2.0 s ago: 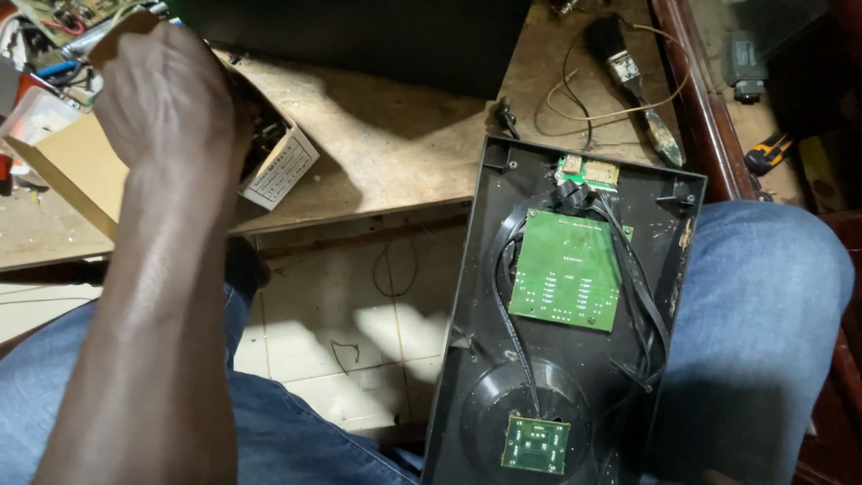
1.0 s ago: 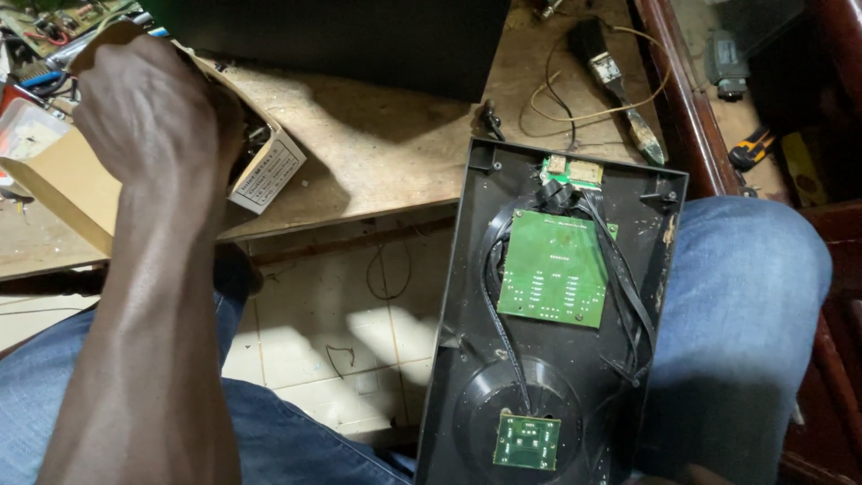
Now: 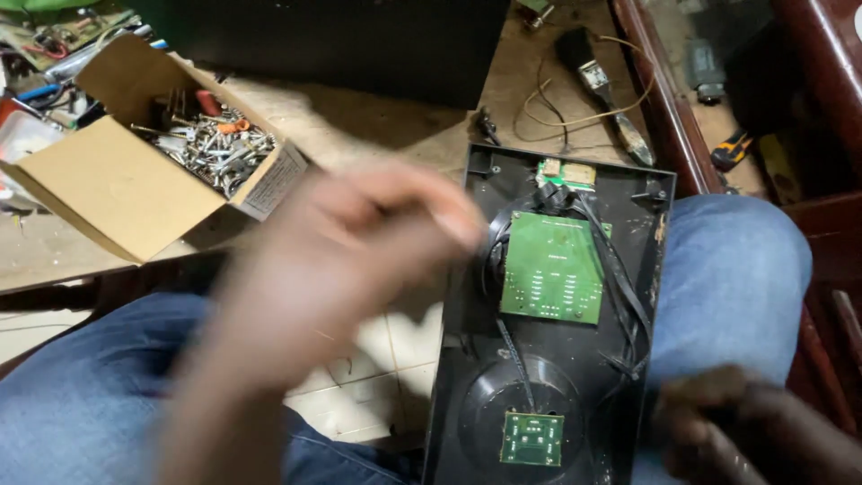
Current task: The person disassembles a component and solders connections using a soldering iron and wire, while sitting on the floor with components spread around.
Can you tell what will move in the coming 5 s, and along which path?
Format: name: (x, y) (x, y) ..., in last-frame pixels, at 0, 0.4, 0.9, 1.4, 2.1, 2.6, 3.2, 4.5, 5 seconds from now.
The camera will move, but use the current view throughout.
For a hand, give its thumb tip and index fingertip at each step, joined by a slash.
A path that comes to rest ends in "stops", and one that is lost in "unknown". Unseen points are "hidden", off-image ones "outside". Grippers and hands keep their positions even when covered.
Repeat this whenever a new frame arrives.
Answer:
black plastic panel with green circuit boards: (547, 326) (547, 326) (531, 334) (531, 321) stops
small black-handled screwdriver: hidden (698, 344) (592, 321) (553, 312) (532, 321) (539, 320) (535, 318) (565, 313) (564, 317)
small metal screw: hidden (591, 325) hidden hidden hidden hidden hidden (504, 312) (511, 310)
left hand: (460, 217)/(460, 211) (573, 318)/(584, 340) (494, 272)/(478, 267) (479, 301)/(431, 243) (486, 309)/(438, 230) (498, 305)/(438, 229) (474, 307)/(438, 232) (511, 310)/(430, 224) (511, 312)/(429, 227)

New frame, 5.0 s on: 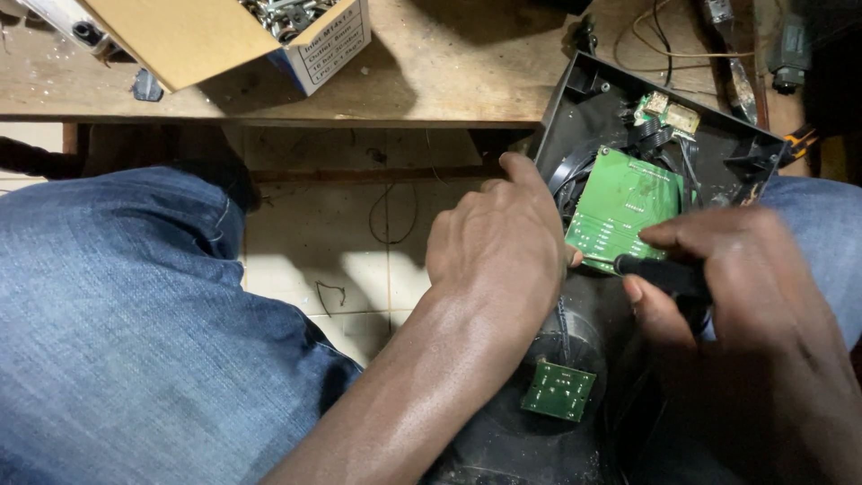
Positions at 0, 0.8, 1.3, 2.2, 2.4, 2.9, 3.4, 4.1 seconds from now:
black plastic panel with green circuit boards: (601, 276) (591, 275) (587, 276) (593, 277) (588, 275) (588, 278) (580, 278) (587, 281)
small black-handled screwdriver: (649, 271) (654, 272) (642, 271) (639, 276) (652, 268) (628, 275) (633, 273) (622, 273)
small metal screw: (586, 256) (575, 258) (570, 258) (575, 261) (573, 256) (570, 261) stops
left hand: (578, 260)/(499, 157) (561, 261)/(493, 159) (552, 259)/(490, 159) (539, 248)/(493, 153) (516, 250)/(487, 152) (545, 258)/(485, 152) (509, 245)/(476, 151) (505, 243)/(483, 153)
right hand: (614, 285)/(646, 236) (613, 264)/(669, 274) (626, 269)/(646, 245) (620, 287)/(648, 229) (622, 258)/(668, 252) (607, 299)/(631, 250) (607, 260)/(643, 255) (602, 287)/(610, 270)

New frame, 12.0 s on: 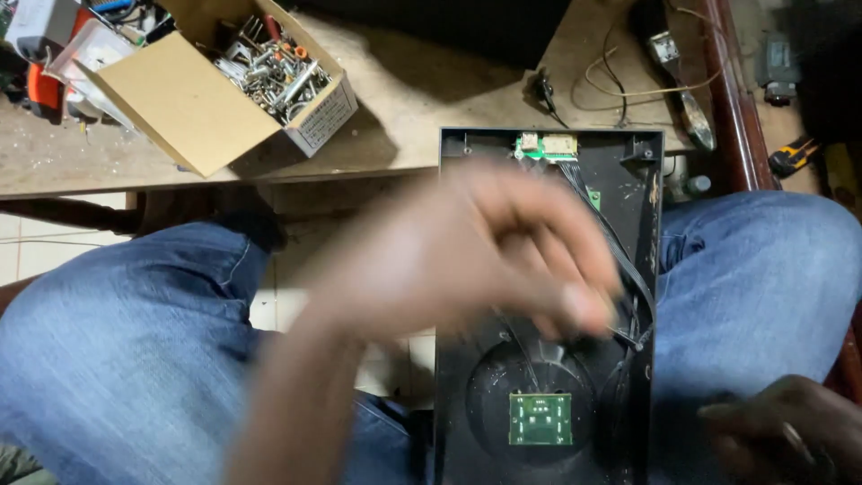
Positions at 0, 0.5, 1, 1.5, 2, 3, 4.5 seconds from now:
black plastic panel with green circuit boards: (545, 310) (545, 310) (545, 310) (530, 260) (531, 256) (537, 267) (533, 259)
small black-handled screwdriver: hidden (661, 447) (634, 403) (601, 394) (590, 394) (598, 383) (531, 376)
left hand: (596, 316)/(600, 285) (597, 426)/(576, 409) (510, 361)/(487, 334) (528, 376)/(424, 283) (535, 368)/(431, 285) (525, 399)/(536, 358) (502, 402)/(504, 352)

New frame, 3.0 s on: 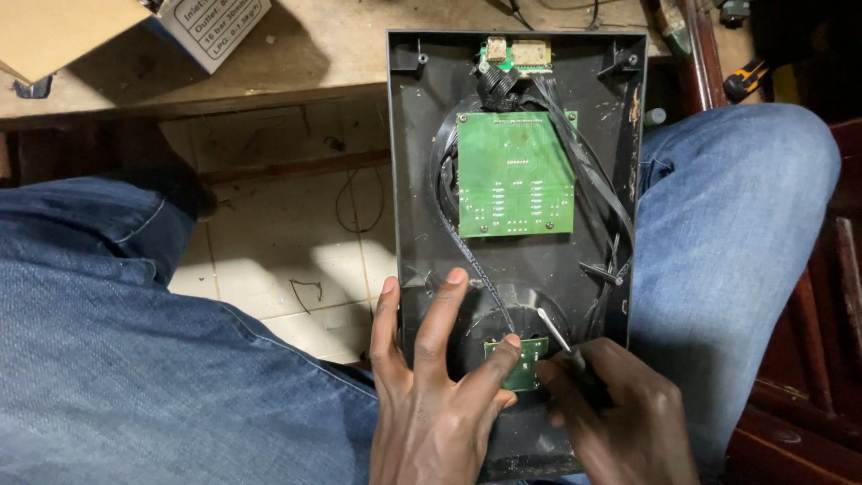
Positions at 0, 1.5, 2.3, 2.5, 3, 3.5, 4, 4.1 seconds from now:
black plastic panel with green circuit boards: (516, 249) (525, 239) (528, 241) (527, 236) (524, 239) stops
small black-handled screwdriver: (576, 360) (507, 361) (511, 368) (525, 355) (534, 347) (546, 339) (568, 395) (558, 392)
left hand: (502, 387)/(514, 347) (478, 395)/(478, 343) (485, 391)/(485, 373) (486, 385)/(483, 375) (480, 365)/(487, 375) (484, 368)/(489, 364) (480, 365)/(484, 368) (479, 362)/(484, 367)
right hand: (545, 368)/(568, 404) (510, 372)/(520, 372) (513, 370)/(514, 373) (510, 361)/(505, 352) (507, 357)/(514, 363) (521, 354)/(524, 354) (555, 407)/(566, 396) (544, 406)/(558, 392)

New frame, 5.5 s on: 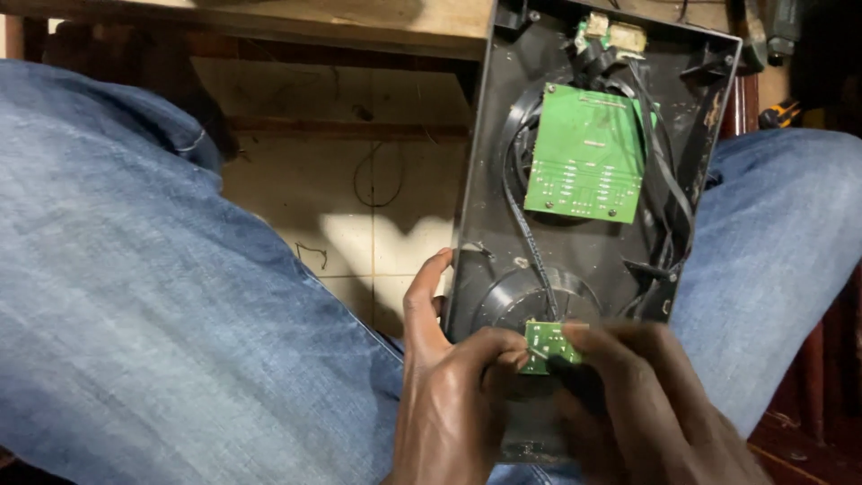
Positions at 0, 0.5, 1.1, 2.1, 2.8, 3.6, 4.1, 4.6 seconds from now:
small black-handled screwdriver: (568, 372) (558, 375) (563, 379) (575, 386) (558, 374) (555, 379) (552, 382) (551, 387)
left hand: (516, 344)/(532, 366) (516, 361)/(531, 367) (516, 353)/(496, 292) (543, 383)/(533, 346) (533, 357)/(542, 376) (535, 361)/(520, 352) (522, 370)/(527, 366) (523, 376)/(527, 368)
right hand: (570, 402)/(571, 324) (566, 373)/(539, 391) (577, 398)/(545, 386) (553, 390)/(564, 377) (556, 358)/(587, 411) (568, 399)/(553, 382) (560, 420)/(520, 396) (544, 427)/(520, 414)

